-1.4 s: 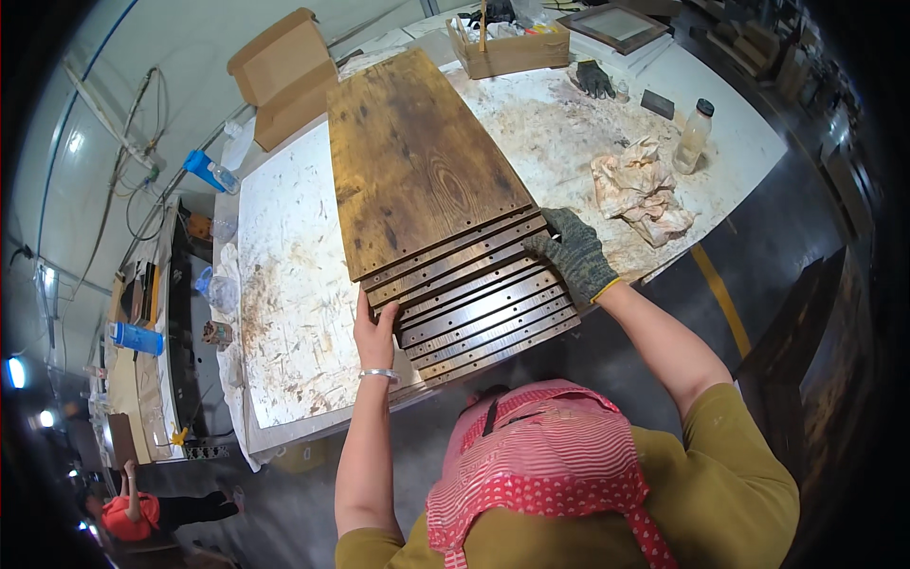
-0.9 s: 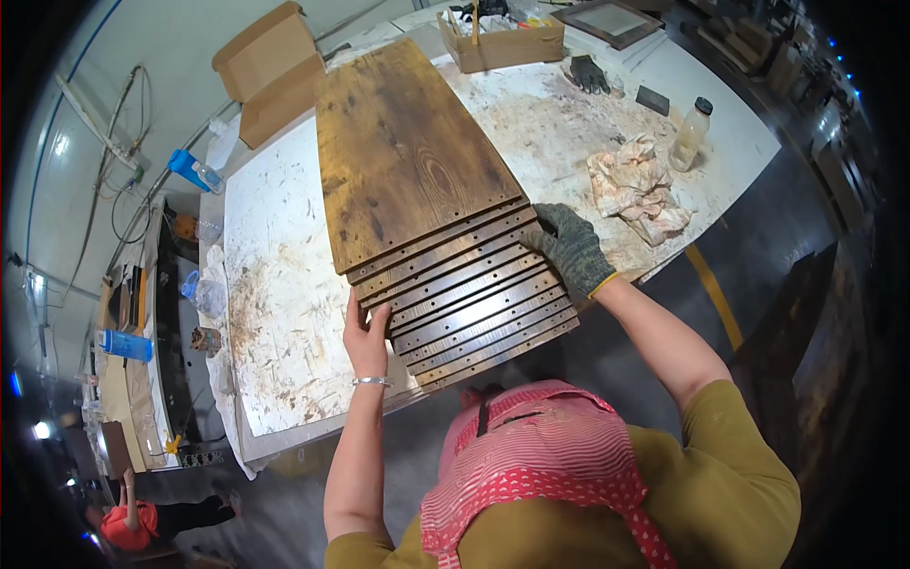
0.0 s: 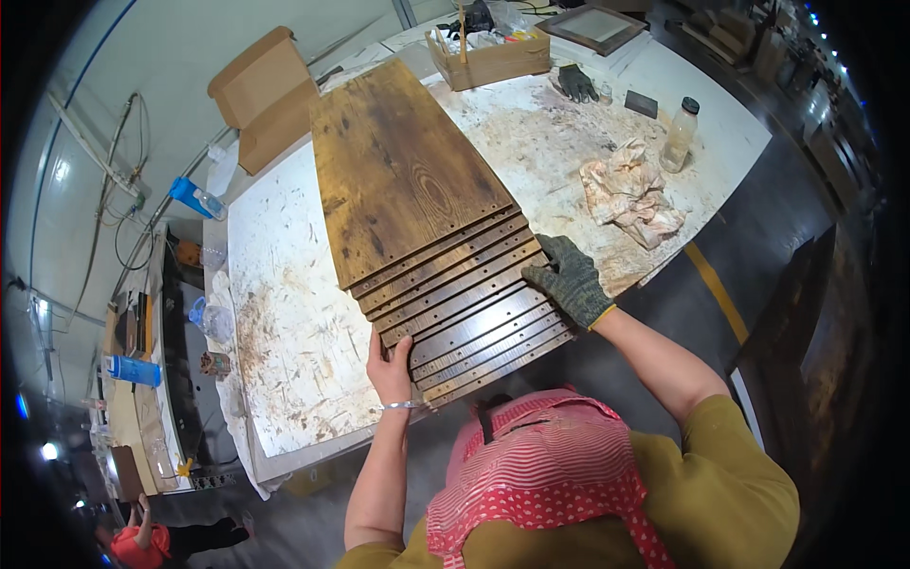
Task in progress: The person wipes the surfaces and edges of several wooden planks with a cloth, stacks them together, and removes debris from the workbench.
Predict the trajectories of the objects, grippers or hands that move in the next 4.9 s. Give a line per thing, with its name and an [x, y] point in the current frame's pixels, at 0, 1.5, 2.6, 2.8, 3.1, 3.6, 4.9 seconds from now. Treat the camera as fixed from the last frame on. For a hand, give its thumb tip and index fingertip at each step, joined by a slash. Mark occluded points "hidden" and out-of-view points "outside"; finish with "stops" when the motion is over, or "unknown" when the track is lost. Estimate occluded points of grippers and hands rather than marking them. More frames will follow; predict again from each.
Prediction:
left hand: [406, 337]/[383, 321] [344, 274]/[324, 263] [401, 346]/[383, 323] [427, 381]/[400, 353] [418, 367]/[395, 351] [423, 364]/[384, 333] [436, 385]/[400, 355]
right hand: [528, 270]/[538, 241] [508, 203]/[516, 178] [543, 278]/[549, 239] [554, 312]/[560, 265] [555, 302]/[559, 270] [542, 306]/[550, 251] [553, 324]/[552, 260]

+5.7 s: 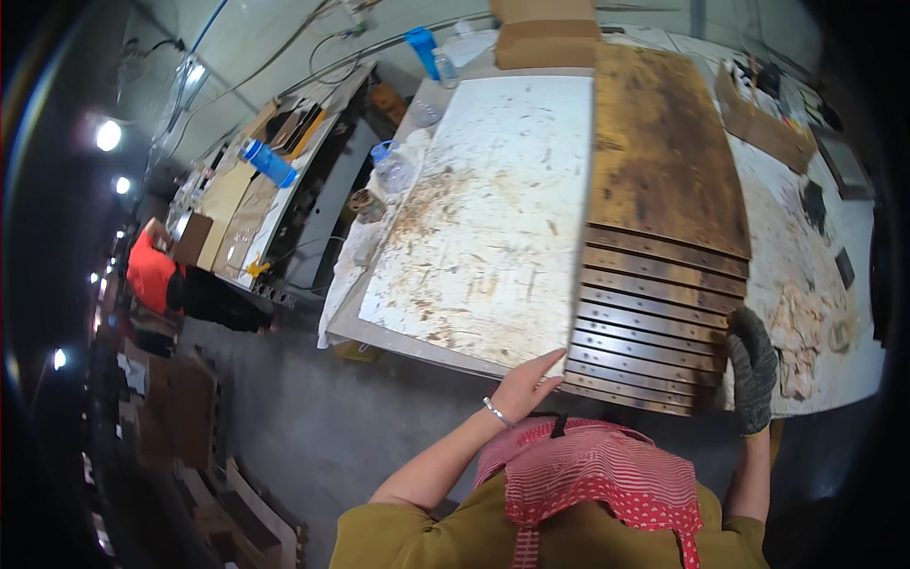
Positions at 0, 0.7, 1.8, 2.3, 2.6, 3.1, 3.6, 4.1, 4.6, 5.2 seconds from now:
small folded stained wiping pad: hidden hidden [415, 233] [422, 233] [410, 221] [363, 192] [378, 191] [372, 204] stops
flat wooden applicator stick: hidden hidden [372, 206] [370, 202] [369, 201] [355, 200] [347, 198] [371, 212] [364, 211] [360, 211]
left hand: [560, 380]/[560, 348] [369, 267]/[362, 257] [371, 208]/[361, 211] [369, 200]/[363, 200] [366, 199]/[365, 202] [340, 194]/[343, 200] [334, 197]/[337, 203] [360, 225]/[362, 227] [354, 219]/[356, 223] [354, 220]/[356, 223]
right hand: [733, 339]/[741, 312] [404, 332]/[398, 306] [418, 231]/[423, 237] [418, 234]/[428, 239] [404, 222]/[416, 225] [375, 193]/[367, 183] [380, 198]/[386, 191] [380, 194]/[372, 204] stops

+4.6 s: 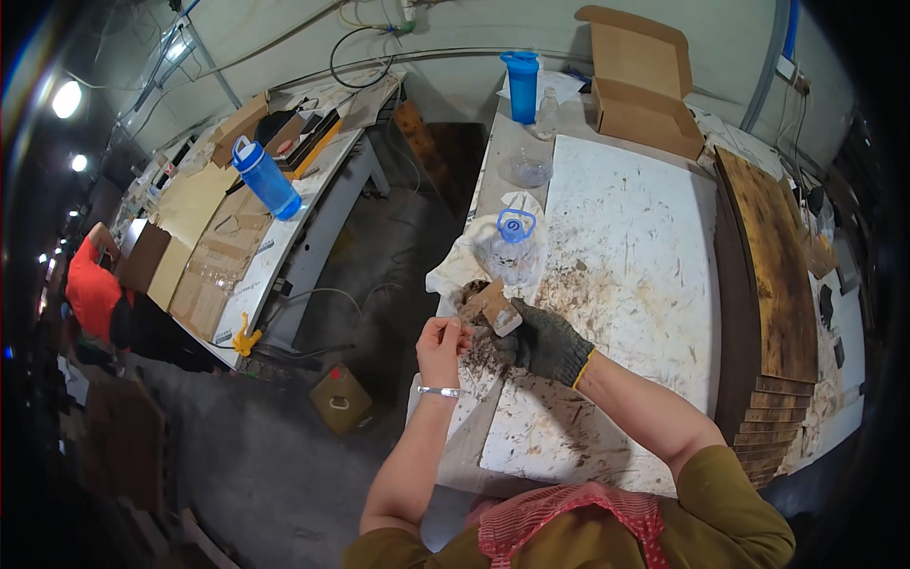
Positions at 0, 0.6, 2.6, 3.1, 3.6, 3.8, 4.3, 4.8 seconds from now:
small folded stained wiping pad: [499, 310] [492, 306] [492, 291] [628, 362] [721, 486] [749, 509] [756, 493] [731, 495]
left hand: [452, 319]/[455, 325] [447, 318]/[450, 323] [453, 289]/[448, 291] [470, 290]/[464, 277] [686, 381]/[680, 384] [748, 361]/[749, 355] [757, 337]/[759, 326] [759, 339]/[759, 327]
right hand: [517, 302]/[493, 311] [513, 301]/[490, 308] [513, 303]/[507, 276] [647, 366]/[615, 363] [735, 488]/[719, 482] [747, 515]/[753, 506] [749, 501]/[763, 490] [723, 504]/[740, 490]

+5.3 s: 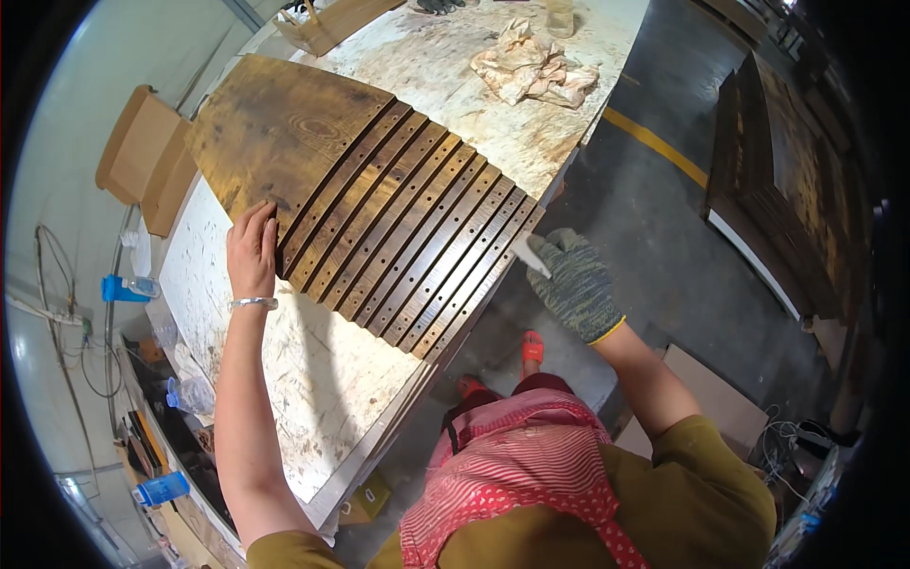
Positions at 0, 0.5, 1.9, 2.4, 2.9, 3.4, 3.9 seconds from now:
small folded stained wiping pad: [530, 255] [513, 283] [532, 232] [515, 257] [517, 251] [472, 313] [551, 230]
right hand: [536, 272]/[535, 241] [522, 300]/[517, 268] [535, 249]/[538, 217] [528, 268]/[527, 236] [522, 270]/[521, 238] [481, 327]/[477, 307] [550, 249]/[555, 218]

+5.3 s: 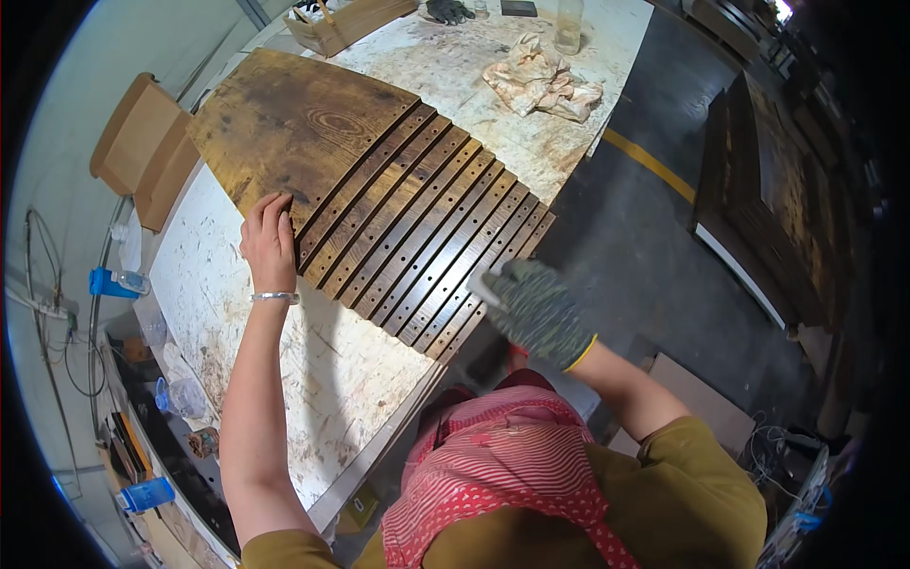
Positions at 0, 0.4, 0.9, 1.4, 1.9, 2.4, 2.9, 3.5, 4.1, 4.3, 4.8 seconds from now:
small folded stained wiping pad: [485, 290] [462, 317] [418, 349] [449, 306] [511, 227] [502, 237] [490, 274] [535, 175] [405, 345] [416, 343] [485, 215]
left hand: [283, 214]/[286, 198] [287, 211]/[288, 195] [288, 211]/[290, 194] [282, 215]/[286, 199] [282, 217]/[285, 201] [280, 221]/[282, 204] [279, 217]/[279, 201] [275, 208]/[274, 184] [283, 200]/[283, 177] unknown
right hand: [500, 300]/[496, 273] [467, 336]/[460, 309] [439, 357]/[426, 340] [471, 326]/[451, 299] [525, 246]/[519, 215] [520, 253]/[509, 222] [499, 291]/[489, 263] [532, 200]/[537, 170] [418, 352]/[413, 338] [424, 355]/[405, 332] [498, 223]/[498, 193]

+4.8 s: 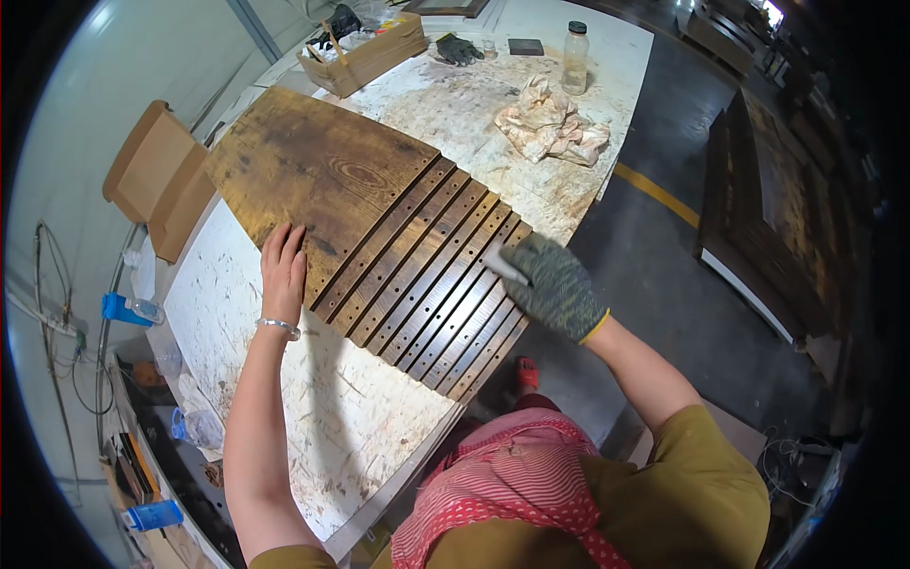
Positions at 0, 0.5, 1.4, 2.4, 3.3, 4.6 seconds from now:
small folded stained wiping pad: [503, 265] [513, 251] [395, 368] [553, 193] [488, 242] [399, 339]
right hand: [516, 273]/[516, 243] [518, 266]/[520, 236] [413, 384]/[398, 360] [558, 204]/[554, 179] [495, 249]/[486, 224] [417, 362]/[409, 332]

